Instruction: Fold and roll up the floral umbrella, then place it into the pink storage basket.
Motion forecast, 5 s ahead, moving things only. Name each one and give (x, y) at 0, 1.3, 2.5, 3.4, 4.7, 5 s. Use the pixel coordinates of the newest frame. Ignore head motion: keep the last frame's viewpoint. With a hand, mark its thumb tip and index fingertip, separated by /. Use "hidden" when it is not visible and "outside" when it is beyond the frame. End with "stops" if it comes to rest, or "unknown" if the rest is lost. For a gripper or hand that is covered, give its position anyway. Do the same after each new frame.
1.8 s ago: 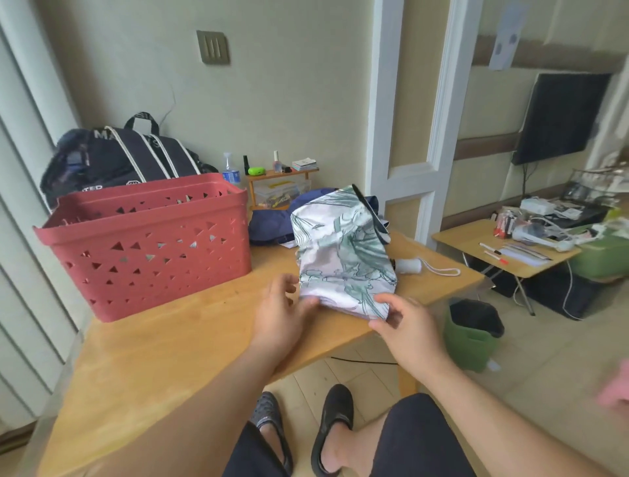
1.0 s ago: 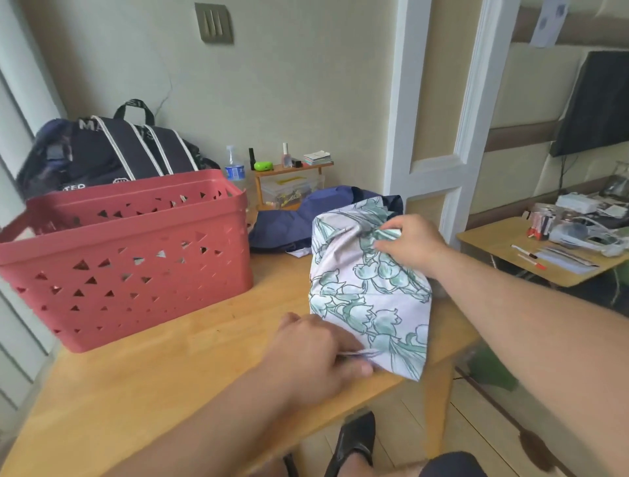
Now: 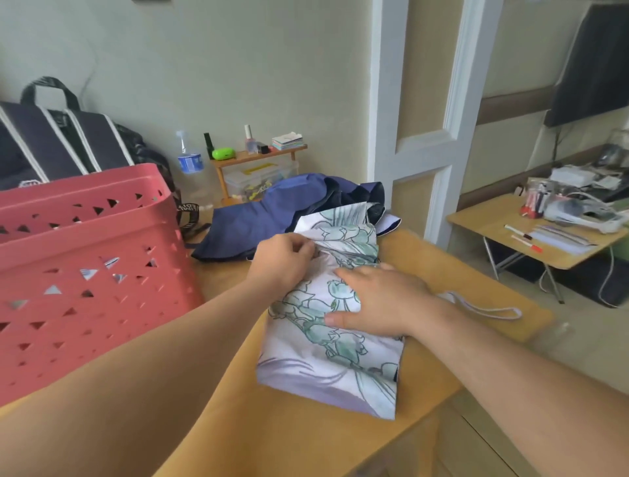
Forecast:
white folding umbrella with green floral print: (336, 295) (339, 302) (338, 318) (336, 319) (337, 331) (337, 312)
left hand: (312, 242)/(314, 249) (327, 278)/(323, 249) (268, 375)/(268, 369) (298, 408)/(291, 371) (289, 391)/(288, 383) (299, 400)/(298, 379)
right hand: (324, 316)/(335, 266) (348, 300)/(353, 259) (374, 412)/(376, 408) (387, 401)/(381, 390) (445, 382)/(404, 364) (363, 346)/(358, 321)

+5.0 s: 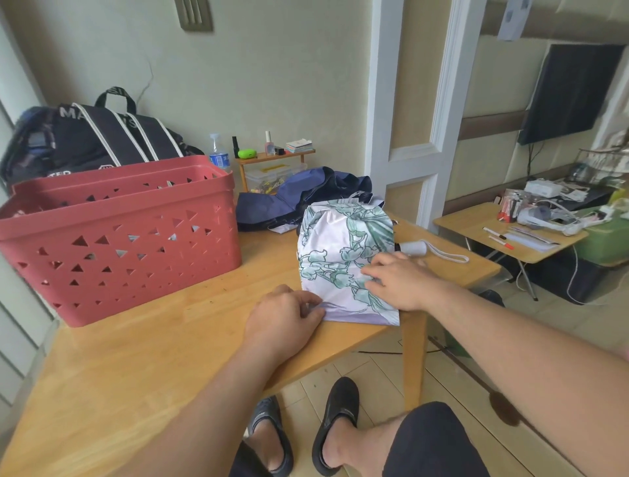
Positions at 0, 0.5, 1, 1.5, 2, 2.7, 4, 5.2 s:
left hand: (323, 306)/(320, 298) (358, 298)/(350, 275) (354, 303)/(331, 269) (309, 237)/(307, 219) (318, 223)/(303, 213) (317, 236)/(310, 226) (327, 229)/(315, 197) (313, 226)/(308, 217)
right hand: (365, 281)/(360, 270) (366, 296)/(374, 268) (375, 295)/(391, 268) (374, 297)/(390, 270) (376, 296)/(389, 272) (353, 195)/(362, 171) (354, 220)/(358, 199) (425, 242)/(417, 221)

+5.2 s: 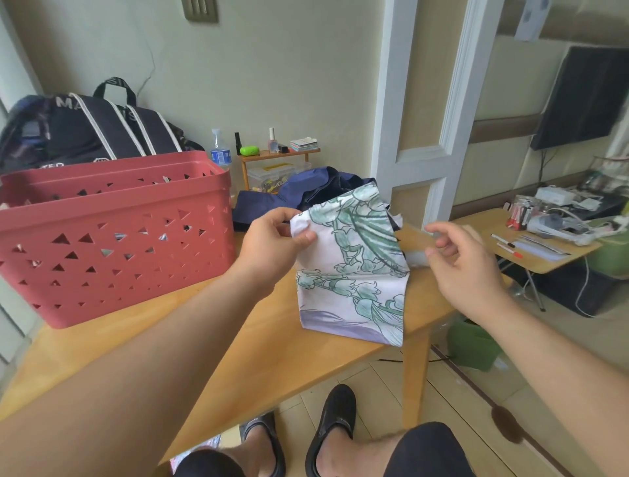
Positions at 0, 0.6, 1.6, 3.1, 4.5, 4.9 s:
left hand: (312, 231)/(307, 221) (322, 232)/(314, 225) (325, 287)/(309, 246) (312, 290)/(320, 289) (315, 318)/(313, 273) (327, 282)/(321, 273)
right hand: (432, 252)/(425, 229) (387, 267)/(393, 237) (405, 262)/(377, 233) (399, 257)/(376, 248) (360, 317)/(358, 273) (374, 335)/(353, 326)

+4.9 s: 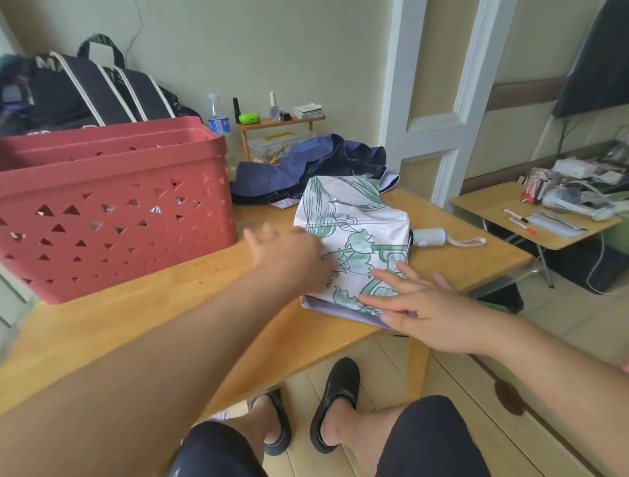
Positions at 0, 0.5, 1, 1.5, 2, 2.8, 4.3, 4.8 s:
left hand: (331, 257)/(325, 248) (361, 283)/(351, 255) (312, 282)/(297, 287) (335, 291)/(331, 258) (337, 293)/(331, 258) (330, 179)/(303, 177) (315, 200)/(310, 205) (308, 186)/(303, 195)
right hand: (381, 313)/(358, 303) (370, 242)/(377, 259) (367, 280)/(370, 255) (371, 289)/(380, 261) (372, 286)/(372, 261) (379, 289)/(382, 258) (395, 172)/(403, 161) (407, 222)/(404, 218)

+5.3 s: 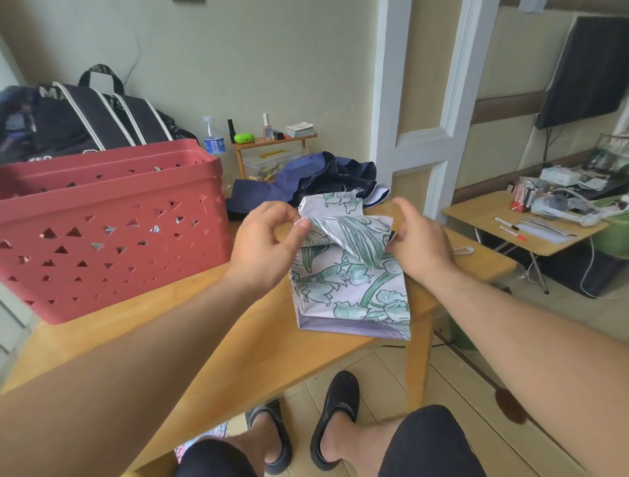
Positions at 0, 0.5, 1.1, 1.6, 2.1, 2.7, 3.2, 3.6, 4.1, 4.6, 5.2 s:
left hand: (306, 220)/(301, 229) (301, 267)/(314, 247) (313, 310)/(327, 298) (326, 321)/(314, 279) (295, 289)/(295, 290) (297, 303)/(294, 311) (297, 289)/(298, 305) (308, 294)/(299, 321) (372, 294)/(370, 274) (350, 307)/(339, 275) (345, 313)/(340, 279)
right hand: (398, 243)/(386, 204) (391, 235)/(387, 209) (401, 284)/(385, 288) (379, 272)/(386, 257) (376, 293)/(376, 246) (382, 262)/(390, 236) (369, 267)/(389, 229) (376, 280)/(385, 239) (395, 275)/(400, 245) (377, 310)/(381, 270) (347, 283)/(343, 276)

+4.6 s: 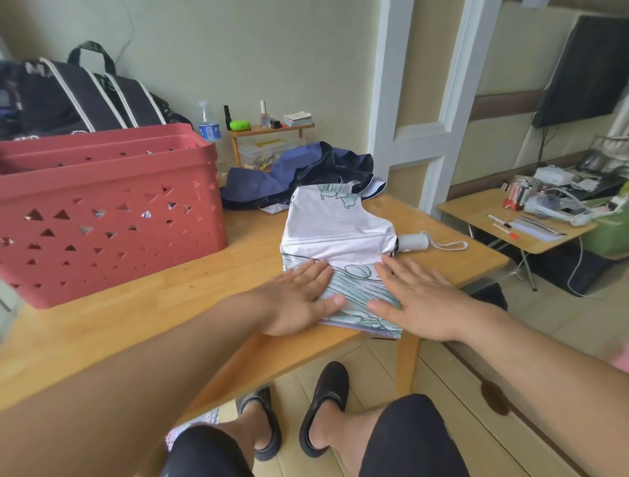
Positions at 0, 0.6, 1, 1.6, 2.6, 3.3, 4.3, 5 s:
left hand: (343, 298)/(332, 266) (338, 303)/(334, 270) (343, 259)/(344, 253) (342, 284)/(343, 253) (310, 195)/(289, 177) (319, 193)/(310, 179) (306, 277)/(307, 267) (339, 278)/(336, 258)
right hand: (369, 301)/(375, 262) (340, 274)/(337, 267) (342, 287)/(343, 266) (361, 239)/(360, 228) (343, 275)/(360, 232) (355, 259)/(370, 226) (383, 280)/(381, 274) (379, 296)/(375, 293)

